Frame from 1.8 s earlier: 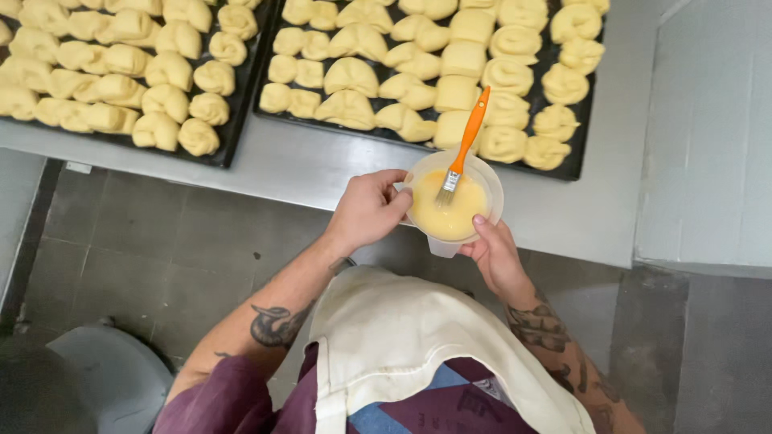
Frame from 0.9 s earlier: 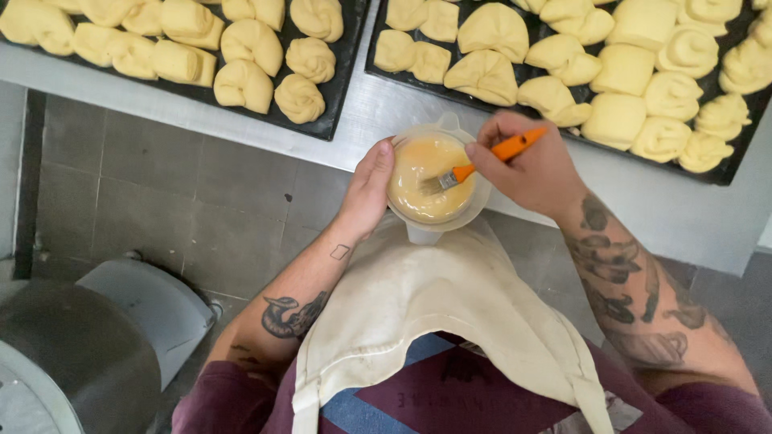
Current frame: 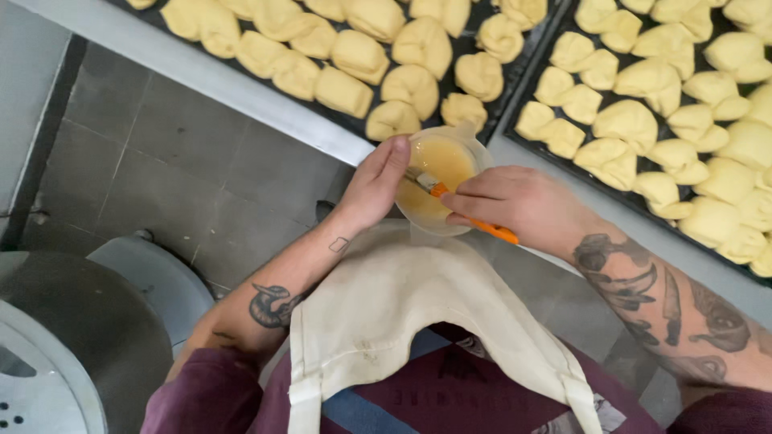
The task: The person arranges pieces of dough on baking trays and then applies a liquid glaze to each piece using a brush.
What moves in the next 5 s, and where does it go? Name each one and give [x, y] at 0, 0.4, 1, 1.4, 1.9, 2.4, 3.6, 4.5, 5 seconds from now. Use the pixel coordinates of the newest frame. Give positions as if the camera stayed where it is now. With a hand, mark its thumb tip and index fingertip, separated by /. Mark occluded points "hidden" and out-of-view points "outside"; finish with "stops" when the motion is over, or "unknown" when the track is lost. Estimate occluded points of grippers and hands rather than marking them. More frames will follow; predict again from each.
clear plastic cup of egg glaze: [443, 178] [320, 149] [235, 44] outside outside outside outside stops
orange-handled pastry brush: [461, 206] [313, 140] outside outside outside outside outside outside outside
left hand: [413, 135]/[424, 132] [275, 98]/[314, 108] outside/[230, 10] outside outside outside outside outside outside
right hand: [452, 213]/[449, 203] [341, 159]/[355, 153] [263, 2]/[264, 12] outside outside outside outside outside outside

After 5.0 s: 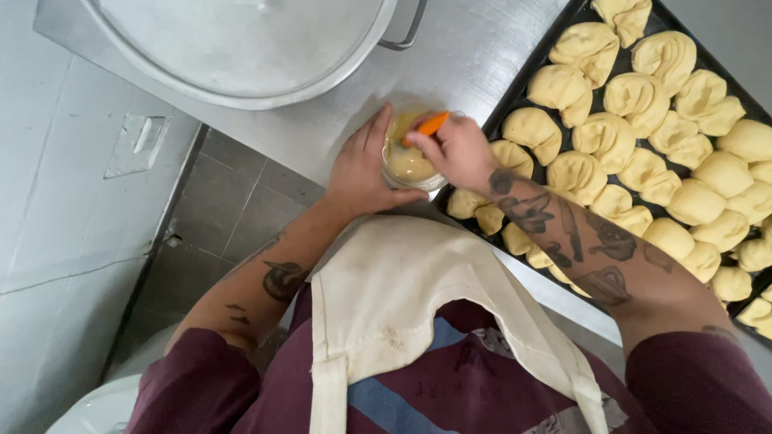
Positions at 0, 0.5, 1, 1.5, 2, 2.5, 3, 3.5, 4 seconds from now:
orange-handled pastry brush: [423, 130] [461, 122] [461, 150] [462, 141] [464, 136] [419, 173] [437, 151] [450, 159] [438, 153]
right hand: [403, 137]/[417, 143] [456, 115]/[453, 129] [462, 141]/[456, 152] [467, 130]/[459, 137] [466, 128]/[462, 130] [411, 181]/[418, 166] [428, 152]/[431, 143] [438, 151]/[451, 177] [425, 137]/[426, 170]

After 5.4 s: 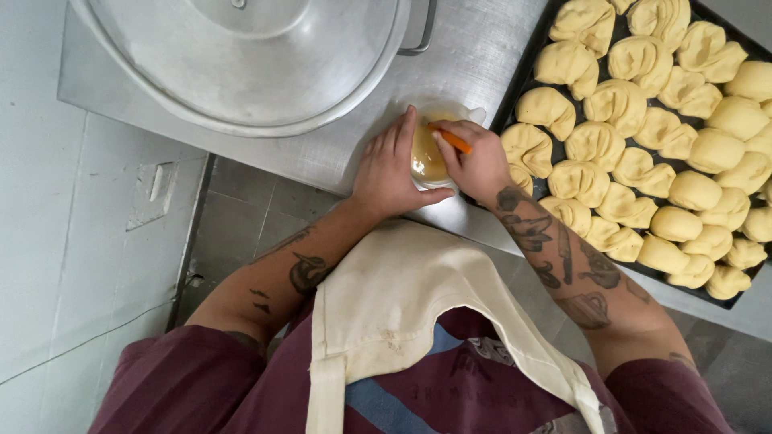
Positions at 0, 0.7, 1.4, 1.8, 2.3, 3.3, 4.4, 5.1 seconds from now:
orange-handled pastry brush: [449, 137] [450, 138] [486, 135] [492, 150] [471, 147] [486, 134] [529, 168] [719, 17]
left hand: [447, 196]/[412, 108] [449, 193]/[412, 107] [449, 197]/[409, 109] [439, 202]/[402, 113] [414, 164]/[409, 184] [417, 166]/[421, 187] [407, 169]/[410, 182] [342, 235]/[343, 258]
right hand: [433, 135]/[430, 126] [439, 138]/[435, 132] [479, 134]/[479, 127] [494, 144]/[486, 142] [463, 152]/[463, 141] [491, 117]/[477, 137] [537, 159]/[530, 157] [749, 4]/[724, 17]

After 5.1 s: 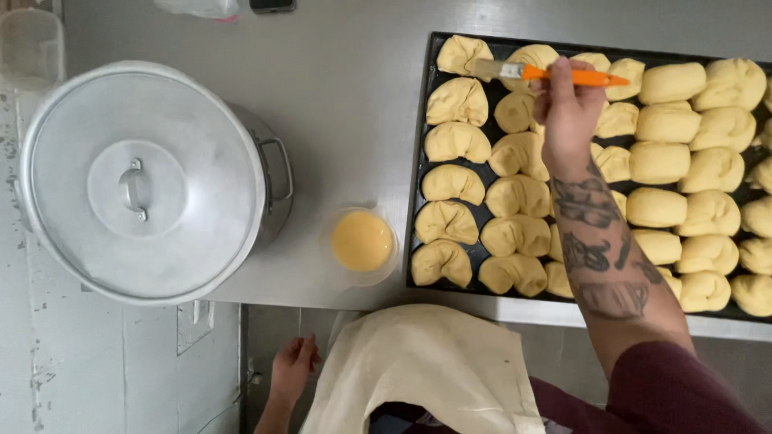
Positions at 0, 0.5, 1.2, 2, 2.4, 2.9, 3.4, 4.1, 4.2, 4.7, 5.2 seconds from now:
orange-handled pastry brush: [545, 75] [521, 63] [528, 69] [502, 101] [537, 90] [459, 186] [543, 159] [497, 195] [484, 201] [467, 232] [546, 228]
left hand: [311, 336]/[316, 358] [321, 355]/[330, 373] [321, 338]/[328, 356] [324, 337]/[328, 346] [324, 335]/[329, 342] [324, 332]/[324, 337] [303, 326]/[307, 340] [310, 311]/[308, 315] [309, 311]/[308, 316] [307, 307]/[305, 311] [316, 307]/[314, 318]
right hand: [564, 59]/[551, 73] [523, 54]/[510, 62] [527, 61]/[517, 69] [495, 100]/[491, 88] [546, 75]/[530, 87] [453, 189]/[448, 182] [545, 150]/[536, 150] [504, 189]/[495, 187] [478, 205]/[476, 192] [460, 241]/[459, 229] [553, 223]/[543, 220]

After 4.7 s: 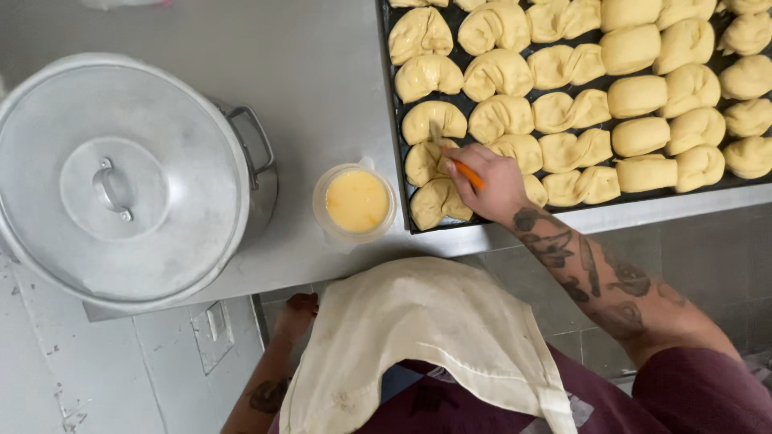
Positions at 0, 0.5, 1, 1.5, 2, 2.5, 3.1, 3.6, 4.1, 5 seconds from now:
orange-handled pastry brush: [454, 157] [530, 133] [372, 213] [457, 176] [458, 209] [459, 210] [487, 203] [482, 223] [516, 207] [434, 259]
left hand: [315, 286]/[315, 291] [324, 283]/[325, 295] [317, 288]/[319, 296] [305, 302]/[303, 306] [322, 291]/[321, 295] [333, 296]/[330, 302] [327, 305]/[325, 310] [316, 277]/[315, 281] [310, 292]/[306, 295] [310, 290]/[309, 294]
right hand: [449, 167]/[444, 156] [537, 125]/[526, 125] [363, 214]/[360, 212] [449, 181]/[449, 172] [448, 215]/[451, 206] [449, 213]/[443, 207] [482, 198]/[474, 195] [475, 222]/[470, 209] [528, 200]/[512, 203] [420, 263]/[423, 258]

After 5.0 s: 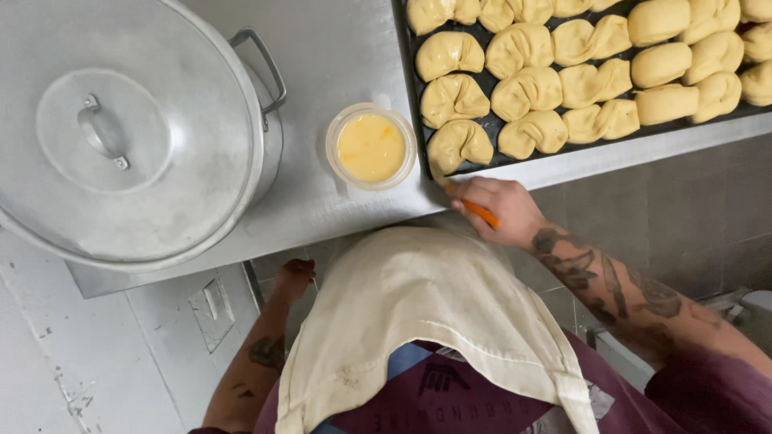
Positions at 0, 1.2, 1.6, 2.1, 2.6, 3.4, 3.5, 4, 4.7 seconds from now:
orange-handled pastry brush: [463, 199] outside outside outside outside outside outside outside outside
left hand: [317, 257]/[315, 263] [396, 268]/[394, 272] [409, 265]/[405, 274] [399, 261]/[400, 270] [391, 259]/[397, 269] [388, 245]/[390, 254] [387, 249]/[389, 259] [385, 243]/[379, 254] [369, 246]/[360, 255]
right hand: [449, 204]/[450, 200] outside outside outside outside outside outside outside outside

